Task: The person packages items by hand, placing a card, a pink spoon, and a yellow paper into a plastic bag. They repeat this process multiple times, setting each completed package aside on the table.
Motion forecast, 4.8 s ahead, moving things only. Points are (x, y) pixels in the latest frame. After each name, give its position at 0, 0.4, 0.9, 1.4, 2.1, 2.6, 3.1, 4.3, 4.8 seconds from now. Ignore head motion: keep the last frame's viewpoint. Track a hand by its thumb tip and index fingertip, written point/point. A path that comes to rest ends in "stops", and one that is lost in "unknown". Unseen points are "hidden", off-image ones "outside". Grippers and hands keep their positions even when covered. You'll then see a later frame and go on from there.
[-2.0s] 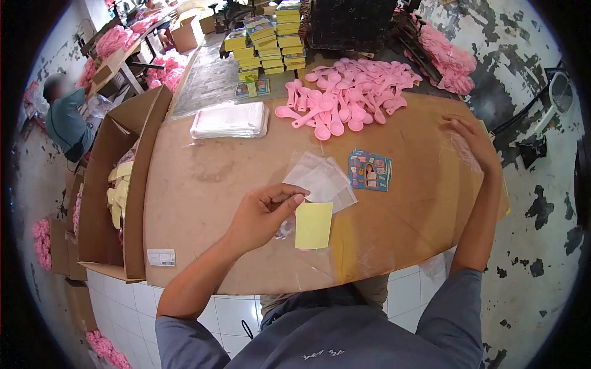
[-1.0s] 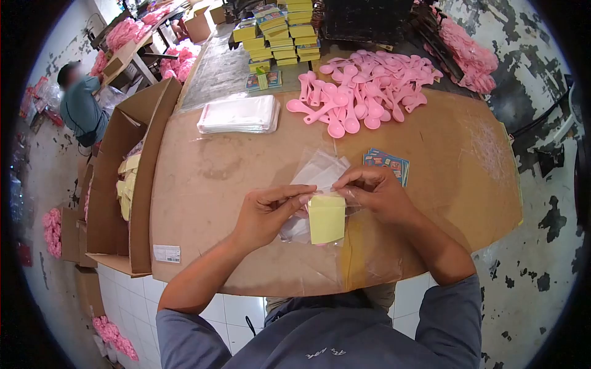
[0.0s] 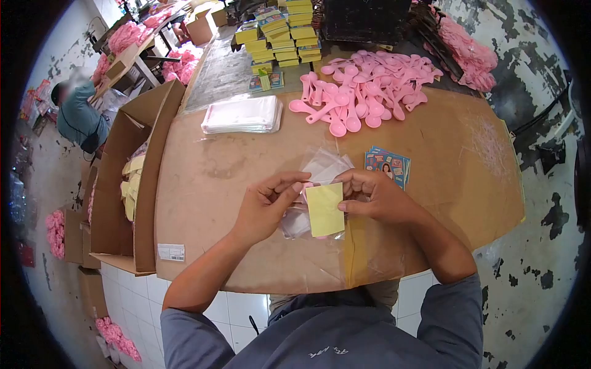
clear packet with yellow-backed card and pink spoon: (325, 209) (267, 151) hidden hidden hidden hidden hidden hidden hidden
blue picture card with yellow back: (389, 167) (389, 167) (389, 167) (390, 172) (350, 174) (330, 201) (313, 208) (299, 217) (301, 219)
clear plastic bag: hidden (322, 195) (322, 195) (321, 187) (309, 192) (308, 211) (309, 215) (304, 216) (306, 219)
pink plastic spoon: hidden hidden hidden hidden hidden hidden hidden (352, 159) (333, 170)
left hand: (301, 188)/(308, 177) (241, 163)/(243, 145) (299, 191)/(289, 171) (297, 185)/(293, 180) (299, 185)/(292, 160) (316, 203)/(309, 170) (314, 202)/(311, 172) (312, 203)/(317, 183) (316, 206)/(320, 189)
right hand: (341, 209)/(330, 188) (358, 175)/(350, 157) (398, 162)/(397, 142) (403, 163)/(403, 155) (363, 168)/(357, 160) (344, 190)/(337, 178) (336, 200)/(329, 186) (351, 156)/(348, 128) (337, 164)/(343, 128)

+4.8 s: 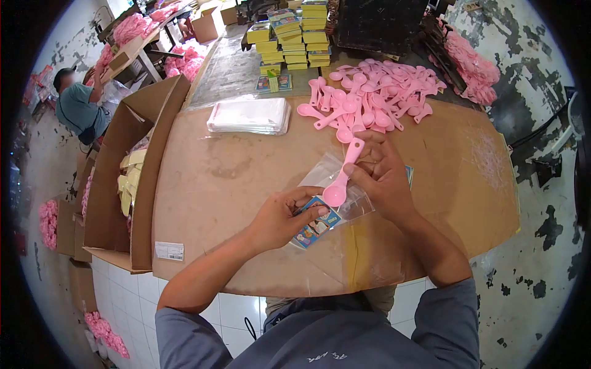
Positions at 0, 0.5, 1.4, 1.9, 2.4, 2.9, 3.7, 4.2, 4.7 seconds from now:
blue picture card with yellow back: (314, 222) (313, 218) (320, 233) (325, 242) (319, 251) (321, 250) (322, 227) (325, 222) (323, 221)
clear plastic bag: (313, 223) (313, 221) (334, 219) (327, 236) (322, 244) (324, 244) (322, 222) (325, 218) (324, 217)
pink plastic spoon: (344, 175) (317, 217) (335, 217) (307, 259) (298, 268) (300, 269) (315, 250) stops
left hand: (323, 210)/(327, 194) (320, 205)/(328, 193) (329, 232)/(334, 180) (322, 219)/(326, 192) (328, 230)/(331, 191) (328, 228)/(330, 193) (317, 202)/(321, 188) (311, 195)/(320, 195) (311, 194)/(316, 194)
right hand: (348, 170)/(356, 135) (353, 177)/(338, 166) (389, 197)/(395, 191) (361, 185)/(362, 177) (348, 183)/(352, 171) (347, 204)/(343, 194) (507, 168)/(505, 160) (491, 157)/(490, 146) (486, 152)/(487, 154)

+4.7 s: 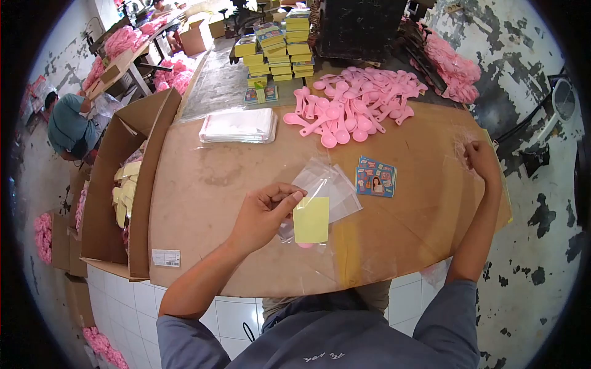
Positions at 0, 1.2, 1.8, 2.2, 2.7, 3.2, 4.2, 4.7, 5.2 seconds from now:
blue picture card with yellow back: (311, 220) (324, 216) (323, 216) (319, 199) (138, 124) hidden hidden hidden hidden
clear plastic bag: (311, 216) (324, 218) (323, 218) (319, 201) (136, 125) hidden hidden hidden hidden
pink plastic spoon: (306, 244) (320, 242) (321, 243) (317, 226) (132, 127) hidden hidden hidden hidden
blue picture card with yellow back: (376, 178) (376, 178) (376, 178) (376, 178) (376, 178) (379, 177) (334, 219) (334, 220) (332, 213)
clear plastic bag: hidden hidden hidden hidden (311, 199) (318, 197) (293, 197) (280, 221) (279, 228)
left hand: (299, 195)/(303, 195) (301, 200)/(309, 193) (302, 200)/(309, 193) (305, 200)/(309, 190) (224, 155)/(226, 140) (298, 203)/(291, 190) (268, 187)/(276, 182) (290, 204)/(290, 206) (290, 193)/(295, 203)
right hand: (468, 147)/(469, 149) (338, 190)/(330, 190) (335, 201)/(329, 188) (336, 209)/(325, 189) (370, 170)/(369, 156) (389, 176)/(387, 163) (340, 207)/(339, 205) (340, 209)/(338, 205) (341, 202)/(339, 198)

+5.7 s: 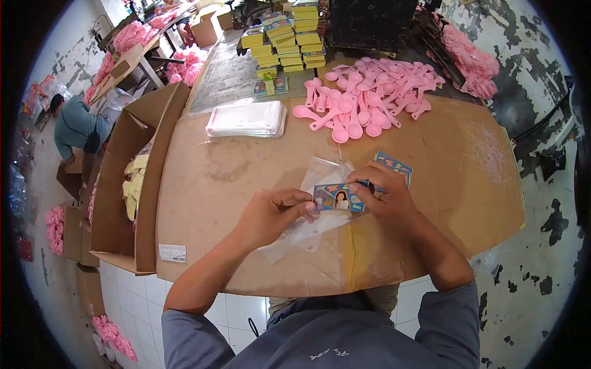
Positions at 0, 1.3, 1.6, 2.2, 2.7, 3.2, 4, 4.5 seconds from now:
blue picture card with yellow back: (340, 197) (304, 222) (298, 216) (293, 215) (295, 234) (295, 238) (298, 246) (301, 251)
clear plastic bag: (291, 231) (299, 229) (295, 224) (293, 222) (295, 235) (300, 236) (323, 214) (309, 236)
pink plastic spoon: hidden hidden hidden (334, 172) (323, 195) (310, 221) (342, 217) hidden
left hand: (310, 207)/(312, 201) (311, 211)/(316, 184) (307, 204)/(310, 181) (306, 201)/(307, 179) (313, 205)/(319, 193) (313, 210)/(324, 200) (313, 226)/(319, 182) (312, 218)/(315, 188)
right hand: (355, 187)/(351, 181) (336, 215)/(330, 206) (393, 123)/(392, 111) (362, 162)/(350, 157) (335, 186)/(320, 149) (357, 210)/(307, 160) (345, 200)/(341, 189) (325, 192)/(321, 177)

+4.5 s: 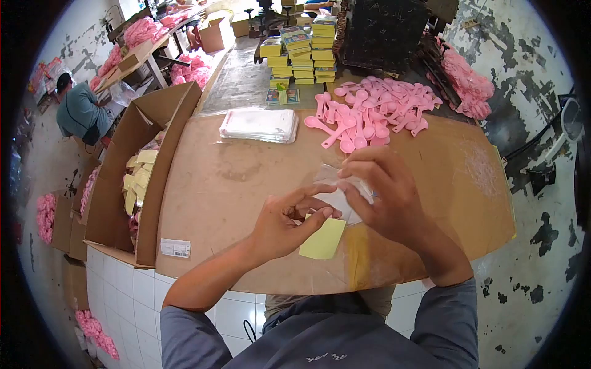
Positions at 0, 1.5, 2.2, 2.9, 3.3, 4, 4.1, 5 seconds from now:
blue picture card with yellow back: (323, 238) (323, 222) (333, 217) (341, 221) (339, 218) hidden hidden hidden
clear plastic bag: (325, 229) (325, 212) (333, 216) (341, 219) (339, 217) (480, 124) (483, 146) (476, 158)
pink plastic spoon: hidden (325, 198) (331, 196) (338, 197) (334, 195) (480, 120) (483, 143) (477, 154)
left hand: (328, 213)/(332, 187) (318, 194)/(325, 189) (317, 201)/(324, 194) (322, 205)/(329, 198) (318, 201)/(329, 195) (310, 191)/(301, 173) (312, 193)/(302, 174) (315, 193)/(307, 176)
right hand: (345, 188)/(344, 174) (439, 169)/(436, 154) (351, 197)/(344, 193) (354, 203)/(347, 198) (352, 204)/(345, 186) (478, 146)/(478, 140) (467, 147)/(467, 142) (476, 157)/(480, 155)

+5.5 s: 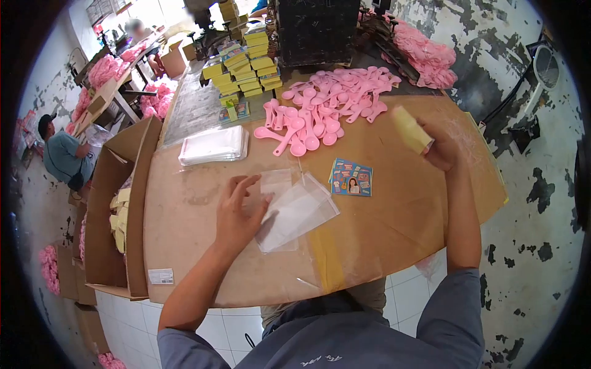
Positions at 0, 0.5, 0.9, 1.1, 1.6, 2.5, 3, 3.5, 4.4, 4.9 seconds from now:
blue picture card with yellow back: (411, 130) (290, 209) (220, 170) (215, 178) (107, 191) hidden hidden hidden hidden hidden
clear plastic bag: (411, 130) (292, 208) (220, 170) (215, 178) (107, 191) hidden hidden hidden hidden hidden
pink plastic spoon: (413, 149) (326, 202) (222, 176) (218, 187) hidden hidden hidden hidden hidden hidden
blue picture card with yellow back: (352, 179) (352, 179) (352, 179) (352, 179) (352, 179) (347, 173) (343, 164) (346, 163) (312, 181) (319, 164)
clear plastic bag: (298, 212) (298, 212) (298, 212) (298, 212) (298, 212) (288, 203) (289, 197) (290, 199) (288, 202) (286, 205)
left hand: (269, 201)/(259, 178) (273, 216)/(266, 194) (206, 179)/(226, 174) (204, 182)/(223, 179) (158, 182)/(165, 172) (270, 197)/(262, 191) (275, 190)/(271, 180) (275, 188)/(276, 180) (272, 194)/(275, 171) (273, 190)/(257, 160)
right hand: (422, 125)/(405, 119) (334, 173)/(328, 167) (357, 150)/(354, 145) (351, 161)/(349, 153) (346, 173)/(345, 160) (350, 162)/(352, 152) (350, 166)/(348, 150) (356, 157)/(353, 147) (320, 178)/(313, 166) (328, 164)/(326, 150)

